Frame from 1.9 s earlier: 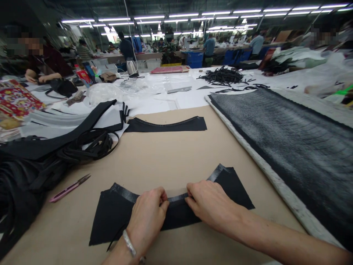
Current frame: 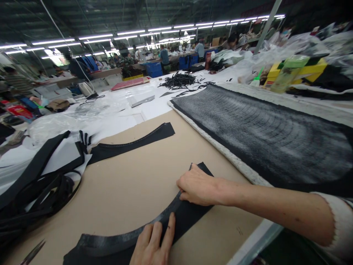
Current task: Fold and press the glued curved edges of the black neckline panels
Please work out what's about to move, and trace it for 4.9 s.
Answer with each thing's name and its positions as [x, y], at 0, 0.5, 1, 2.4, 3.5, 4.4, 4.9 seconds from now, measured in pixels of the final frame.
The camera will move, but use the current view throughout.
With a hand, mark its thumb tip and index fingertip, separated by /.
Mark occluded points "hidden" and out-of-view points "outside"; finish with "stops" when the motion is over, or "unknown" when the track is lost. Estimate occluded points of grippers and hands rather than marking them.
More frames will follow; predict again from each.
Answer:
black neckline panel: [164, 227] [166, 226] [168, 222] [167, 220] [151, 242] stops
left hand: [156, 238]/[171, 215] [171, 227]/[183, 204] [173, 219]/[182, 198] [177, 212]/[185, 197] [179, 233]/[179, 210] [101, 250]/[104, 251] [101, 249]/[101, 247]
right hand: [184, 197]/[189, 194] [182, 198]/[185, 183] [196, 173]/[187, 170] [197, 170]/[189, 165] [189, 207]/[175, 205] [156, 246]/[136, 248] [153, 248]/[130, 246]

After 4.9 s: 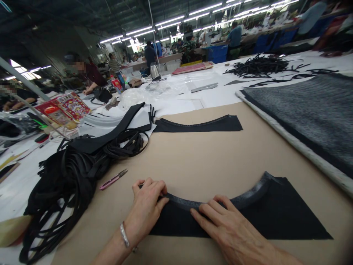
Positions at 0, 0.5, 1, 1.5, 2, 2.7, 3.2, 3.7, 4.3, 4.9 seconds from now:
black neckline panel: [210, 222] [211, 221] [214, 221] [217, 220] [217, 219] [217, 220] [220, 224] [214, 222] [212, 222] [211, 220]
left hand: [164, 198]/[166, 197] [161, 194]/[159, 190] [150, 188]/[151, 183] [151, 187]/[150, 183] [150, 187]/[149, 181] [140, 200]/[152, 188] [145, 188]/[152, 180] [150, 191]/[154, 190] [152, 192]/[156, 192] [151, 190]/[157, 193]
right hand: [210, 228]/[191, 212] [191, 225]/[175, 211] [185, 223]/[175, 209] [183, 223]/[175, 208] [184, 220]/[175, 209] [183, 220]/[174, 208] [181, 213]/[172, 209] [162, 198]/[160, 193] [163, 197]/[159, 195] [166, 198]/[157, 199]

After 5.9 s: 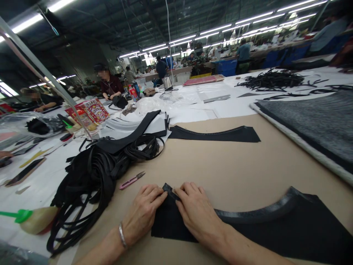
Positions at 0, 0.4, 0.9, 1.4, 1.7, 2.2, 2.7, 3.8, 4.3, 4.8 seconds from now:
black neckline panel: [236, 230] [235, 231] [233, 231] [234, 232] [236, 232] [235, 232] [233, 230] [233, 235] [232, 237] [246, 255]
left hand: [158, 201]/[170, 195] [165, 188]/[171, 186] [164, 189]/[170, 193] [156, 190]/[171, 192] [152, 191]/[170, 192] [150, 196]/[166, 193] [150, 201]/[166, 195] [149, 204]/[164, 199] [159, 206]/[155, 188] [165, 227]/[161, 228]
right hand: [180, 201]/[174, 197] [174, 194]/[170, 192] [176, 198]/[170, 197] [178, 205]/[168, 195] [180, 197]/[170, 191] [180, 203]/[168, 198] [174, 197]/[164, 194] [175, 198]/[166, 187] [177, 210]/[168, 193] [184, 224]/[180, 220]

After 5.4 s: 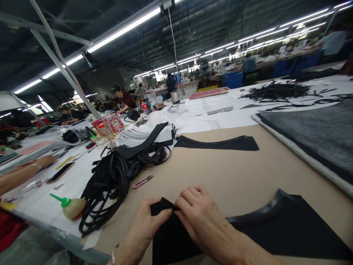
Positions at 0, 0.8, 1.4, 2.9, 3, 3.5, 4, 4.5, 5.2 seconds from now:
black neckline panel: [232, 236] [231, 236] [232, 236] [232, 229] [233, 231] [226, 229] [220, 225] stops
left hand: [174, 211]/[170, 215] [173, 212]/[171, 219] [172, 207]/[171, 214] [172, 206]/[170, 207] [171, 204]/[170, 206] [171, 198]/[169, 203] [167, 195]/[162, 189] [179, 210]/[186, 211] [182, 211]/[191, 213]
right hand: [179, 210]/[179, 213] [181, 210]/[179, 216] [183, 205]/[182, 210] [172, 194]/[178, 207] [176, 188]/[178, 206] [175, 202]/[180, 210] [199, 220]/[192, 211] [198, 215]/[194, 214] [202, 214]/[194, 214]

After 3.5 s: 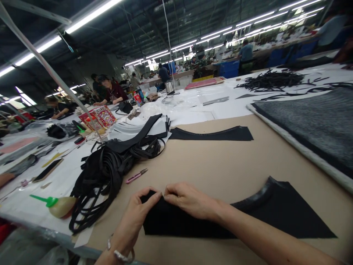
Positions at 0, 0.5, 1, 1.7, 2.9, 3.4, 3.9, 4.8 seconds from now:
black neckline panel: [221, 222] [215, 217] [215, 217] [215, 216] [217, 218] [218, 219] [218, 219] [216, 229]
left hand: [164, 193]/[161, 198] [161, 189]/[156, 183] [173, 204]/[181, 204] [177, 204]/[185, 205] [174, 214]/[191, 204] [184, 214]/[199, 206] [189, 218]/[204, 206] [198, 218]/[211, 207]
right hand: [168, 197]/[173, 205] [193, 213]/[186, 204] [193, 208]/[188, 206] [196, 206]/[189, 207] [217, 208]/[212, 214] [220, 208]/[214, 215] [219, 209]/[214, 215] [213, 216]/[211, 214]

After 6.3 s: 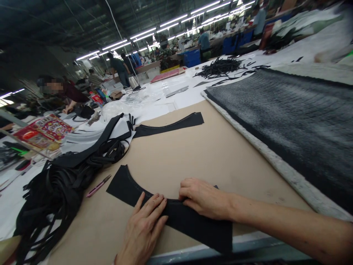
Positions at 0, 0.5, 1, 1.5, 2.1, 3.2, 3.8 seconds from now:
left hand: [163, 216]/[169, 199] [170, 207]/[177, 203] [171, 207]/[180, 205] [174, 206]/[185, 205] [174, 218]/[185, 199] [180, 216]/[192, 201] [184, 218]/[199, 202]
right hand: [186, 201]/[184, 204] [185, 205]/[182, 198] [191, 202]/[184, 202] [193, 203]/[188, 205] [200, 202]/[196, 207] [205, 201]/[206, 205] [208, 202]/[212, 204]

